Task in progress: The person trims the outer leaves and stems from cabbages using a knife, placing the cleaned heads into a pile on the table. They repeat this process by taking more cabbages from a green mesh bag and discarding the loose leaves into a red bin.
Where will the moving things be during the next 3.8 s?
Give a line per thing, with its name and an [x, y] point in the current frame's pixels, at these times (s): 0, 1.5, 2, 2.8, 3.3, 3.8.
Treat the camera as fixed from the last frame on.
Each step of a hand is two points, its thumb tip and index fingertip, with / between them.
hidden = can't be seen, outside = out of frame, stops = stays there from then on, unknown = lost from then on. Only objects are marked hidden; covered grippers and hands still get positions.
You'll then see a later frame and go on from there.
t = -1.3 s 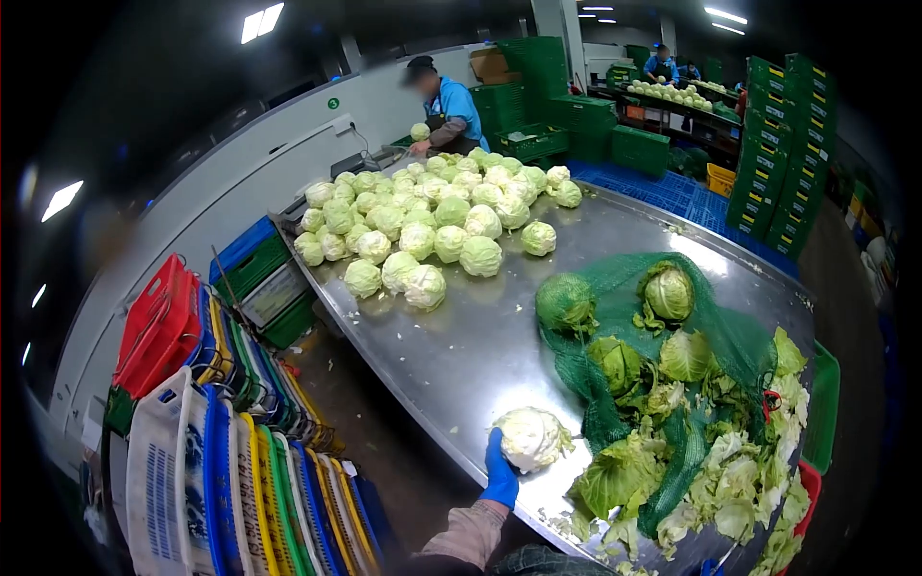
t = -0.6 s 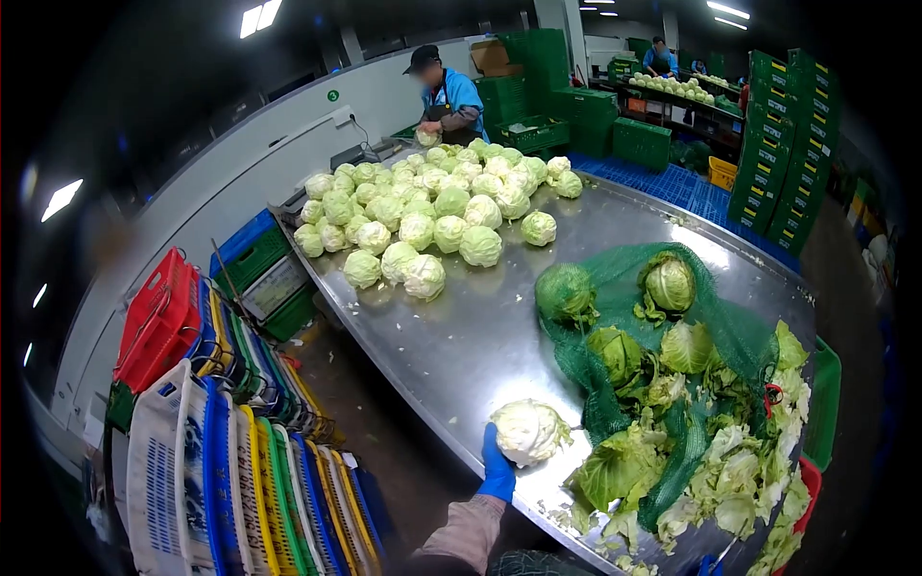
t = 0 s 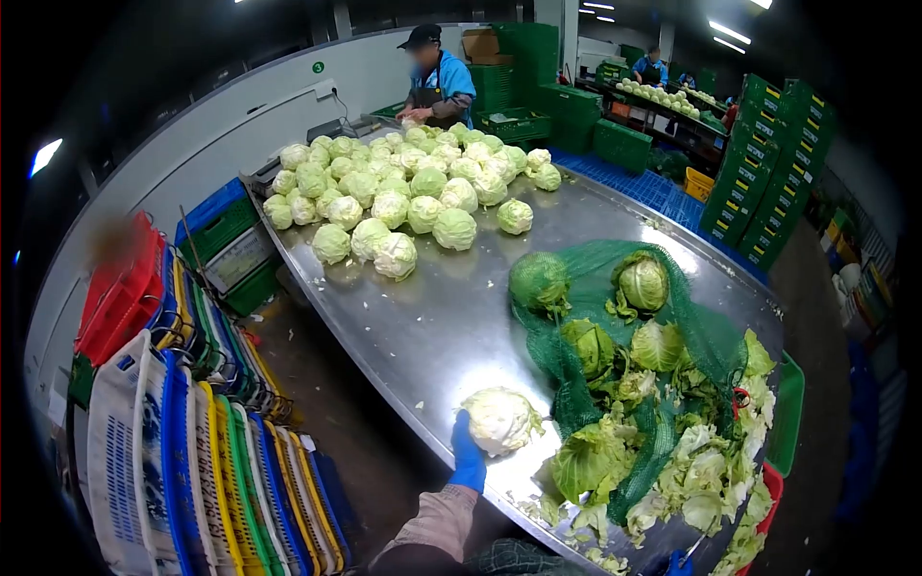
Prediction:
right hand: [674, 554]/[668, 562] [670, 556]/[672, 558] [675, 553]/[669, 559] [670, 559]/[672, 561] [669, 562]/[671, 556] [662, 570]/[670, 556]

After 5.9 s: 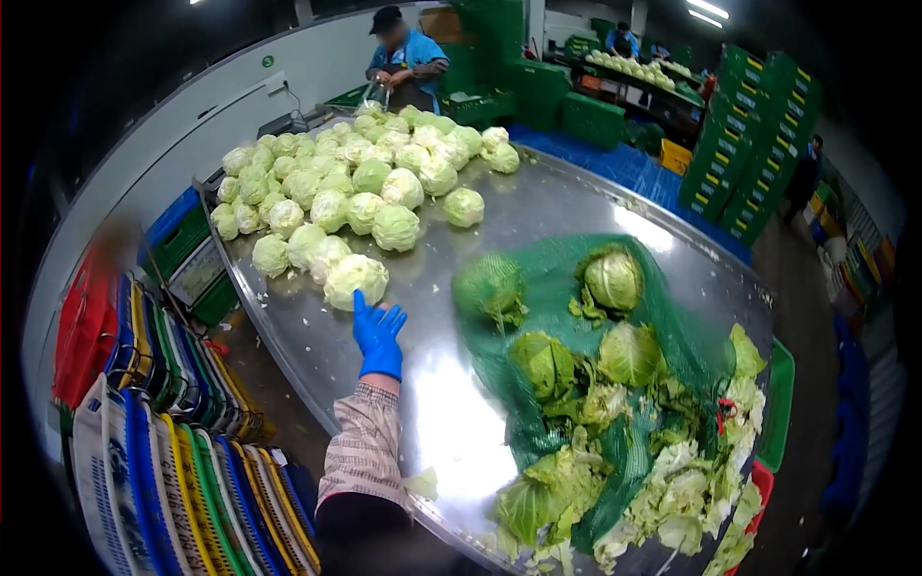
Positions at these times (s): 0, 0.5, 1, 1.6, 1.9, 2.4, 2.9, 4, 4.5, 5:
pale trimmed cabbage: [356, 282] [348, 300] stops
leafy green cabbage: [542, 364] [542, 364] [539, 376] [626, 454] [648, 541] [653, 546] [655, 548] [663, 551] [658, 539] [659, 535]
curved knife: hidden [692, 551] [716, 534] [694, 514] [664, 553] [656, 561] [659, 554] [692, 553] [701, 529] [686, 550]
bunch of loose cabbage leaves: [683, 491] [683, 491] [696, 487] [706, 492] stops
left hand: [355, 295]/[366, 295] [604, 430]/[603, 397] [553, 393]/[531, 352] [621, 482]/[620, 423] [651, 569]/[660, 517] [658, 566]/[665, 524] [657, 572]/[658, 530] [671, 556]/[676, 522] [653, 547]/[666, 516] [660, 536]/[653, 518]
right hand: [632, 574]/[635, 574] [684, 548]/[688, 540] [714, 535]/[714, 532] [670, 538]/[666, 527] [651, 567]/[660, 552] outside [650, 572]/[650, 569] [676, 572]/[677, 561] [695, 536]/[692, 537] [666, 563]/[664, 552]

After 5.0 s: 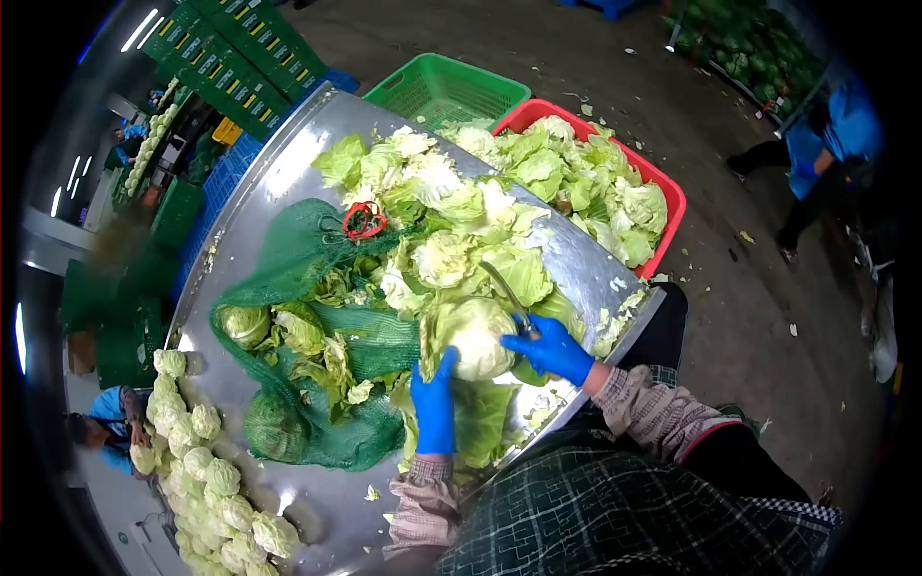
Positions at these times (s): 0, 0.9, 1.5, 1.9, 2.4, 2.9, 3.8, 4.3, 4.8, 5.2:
leafy green cabbage: [474, 337] [495, 334] [480, 350] [489, 346] [473, 342] [470, 329] [481, 351] [449, 358] [435, 351] [438, 376]
curved knife: [510, 300] [521, 304] [493, 263] [509, 320] [441, 255] [486, 294] [479, 311] [485, 303] [492, 295] [482, 232]
bunch of loose cabbage leaves: [444, 259] [444, 259] [444, 259] [444, 259] [444, 259] [444, 259] [444, 259] [456, 242] [462, 215] [462, 215]
left hand: [456, 356]/[443, 348] [520, 352]/[461, 316] [501, 369]/[451, 317] [515, 373]/[461, 317] [493, 371]/[429, 327] [493, 347]/[434, 311] [509, 373]/[440, 325] [446, 356]/[414, 345] [410, 364]/[396, 345] [422, 394]/[390, 361]
right hand: [506, 344]/[508, 324] [524, 328]/[527, 300] [490, 281]/[496, 261] [510, 347]/[513, 314] [452, 268]/[461, 250] [491, 318]/[491, 293] [474, 332]/[485, 317] [483, 257]/[491, 250] [479, 324]/[475, 297] [481, 264]/[489, 267]

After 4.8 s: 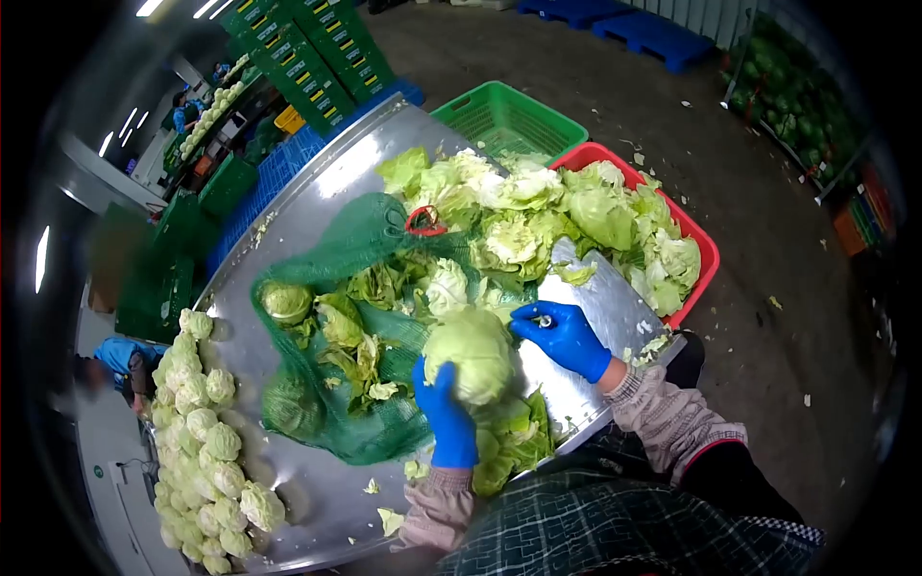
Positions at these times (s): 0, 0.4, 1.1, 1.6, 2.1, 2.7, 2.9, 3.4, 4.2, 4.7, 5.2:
leafy green cabbage: [470, 357] [470, 377] [494, 416] [483, 396] [459, 371] [471, 364] [490, 379] [496, 373] [493, 394] [491, 408] [433, 378]
curved knife: [530, 315] [531, 257] [505, 300] [501, 338] [533, 294] [504, 317] [510, 353] hidden hidden hidden [482, 380]
left hand: [445, 364]/[434, 345] [453, 390]/[428, 357] [475, 412]/[470, 371] [458, 392]/[460, 361] [399, 374]/[435, 344] [462, 383]/[431, 349] [516, 401]/[456, 368] [528, 396]/[462, 360] [510, 414]/[458, 371] [502, 428]/[457, 390] [391, 389]/[420, 363]
right hand: [514, 339]/[514, 315] [526, 285]/[532, 290] [501, 341]/[515, 345] [508, 366]/[515, 318] [513, 344]/[511, 326] [497, 363]/[502, 322] [511, 373]/[513, 345] [521, 369]/[516, 340] [501, 368]/[517, 320] [508, 362]/[514, 350] [462, 401]/[465, 340]

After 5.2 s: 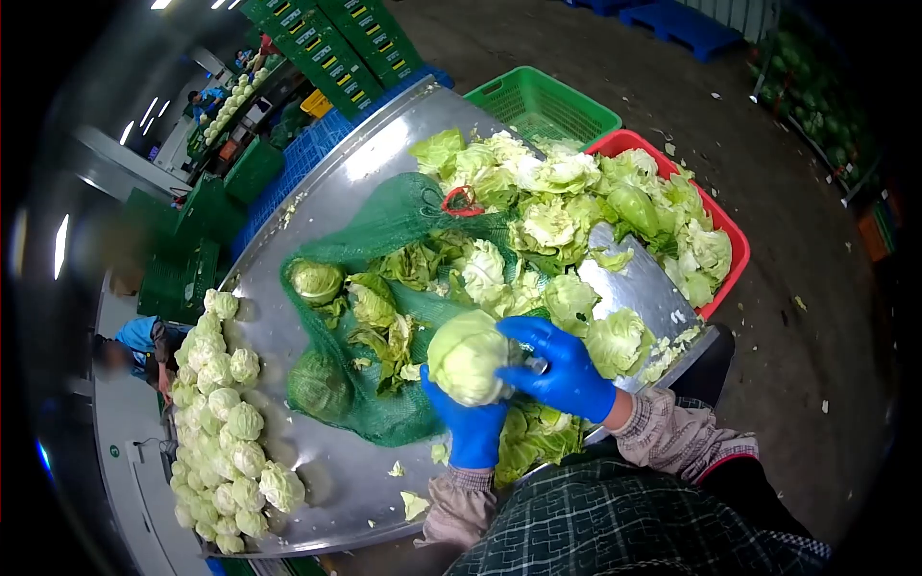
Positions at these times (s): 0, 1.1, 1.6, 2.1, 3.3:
leafy green cabbage: [471, 359] [542, 358] [541, 364] [546, 368] [474, 359]
curved knife: [524, 361] [545, 337] [550, 347] [561, 313] [568, 322]
left hand: [426, 370]/[455, 344] [574, 381]/[516, 336] [567, 387]/[506, 346] [572, 391]/[510, 349] [438, 387]/[438, 342]
right hand: [503, 383]/[509, 320] [560, 349]/[567, 342] [565, 366]/[570, 351] [580, 341]/[574, 318] [546, 350]/[553, 293]

